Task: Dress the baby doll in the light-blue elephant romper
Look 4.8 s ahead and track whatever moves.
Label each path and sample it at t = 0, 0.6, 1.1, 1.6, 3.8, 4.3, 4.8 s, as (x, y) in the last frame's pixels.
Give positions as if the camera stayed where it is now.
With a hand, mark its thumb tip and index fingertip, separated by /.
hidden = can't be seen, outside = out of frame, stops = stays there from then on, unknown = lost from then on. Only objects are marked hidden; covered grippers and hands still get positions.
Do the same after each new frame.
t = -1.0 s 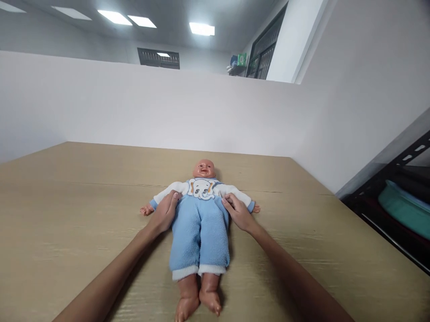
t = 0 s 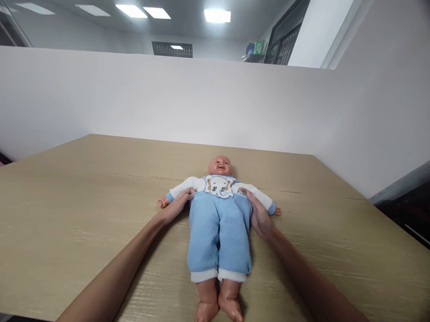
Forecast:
baby doll: (220, 213) (218, 211) (217, 211) (216, 212) hidden hidden (202, 199)
light-blue elephant romper: (220, 224) (218, 221) (216, 225) (213, 227) hidden hidden (197, 215)
right hand: (248, 193)/(241, 189) (255, 204)/(256, 195) (259, 206)/(266, 197) (249, 211)/(249, 198) (209, 194)/(209, 194) (242, 216)/(244, 210) (240, 211)/(239, 212)

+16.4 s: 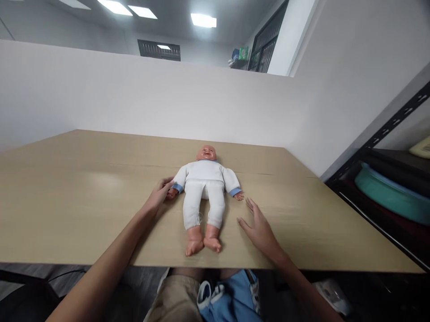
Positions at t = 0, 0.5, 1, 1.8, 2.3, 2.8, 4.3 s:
light-blue elephant romper: (230, 298) (230, 298) outside (215, 266) (218, 200) (210, 187) (214, 191)
right hand: (241, 217)/(247, 199) (270, 320)/(269, 311) (262, 319)/(262, 321) (249, 256)/(260, 254) (224, 174)/(212, 153) (217, 154)/(218, 153) (221, 160)/(223, 156)

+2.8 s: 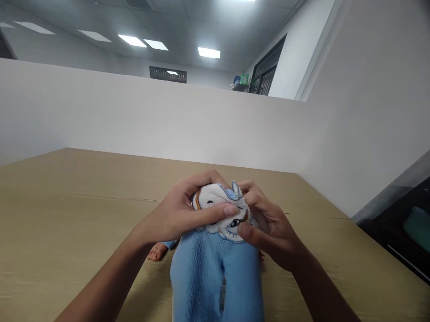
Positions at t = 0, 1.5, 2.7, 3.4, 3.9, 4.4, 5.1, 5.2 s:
light-blue elephant romper: (218, 255) (222, 258) (217, 263) (224, 254) (223, 251) outside (207, 299) (205, 314)
left hand: (234, 210)/(226, 201) (221, 230)/(224, 210) (210, 214)/(223, 205) (211, 234)/(218, 233) (197, 274)/(199, 262) outside/(192, 318) (183, 305)/(180, 292) outside/(178, 303)
right hand: (236, 228)/(237, 221) (241, 233)/(242, 220) (248, 308)/(217, 262) unknown

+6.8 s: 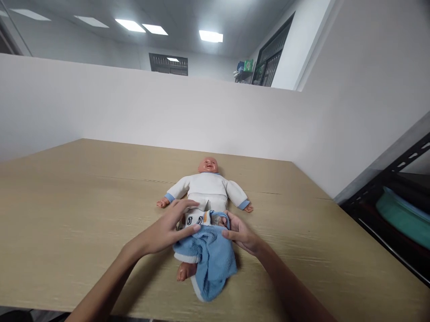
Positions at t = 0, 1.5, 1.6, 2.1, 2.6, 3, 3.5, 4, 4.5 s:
light-blue elephant romper: (207, 250) (218, 241) (218, 241) (219, 242) (222, 239) (220, 237) (221, 240) (222, 260) (221, 264)
left hand: (197, 225)/(200, 207) (212, 244)/(218, 240) (214, 240)/(219, 237) (218, 241)/(224, 240) (216, 233)/(221, 234) (212, 244)/(228, 235) (228, 234)/(230, 231) (221, 259)/(227, 233) (219, 260)/(226, 231)
right hand: (223, 234)/(224, 223) (235, 226)/(228, 230) (232, 223)/(226, 228) (236, 243)/(223, 231) (251, 256)/(222, 239) (247, 243)/(226, 231) (234, 231)/(232, 223) (239, 270)/(244, 256) (237, 266)/(238, 250)

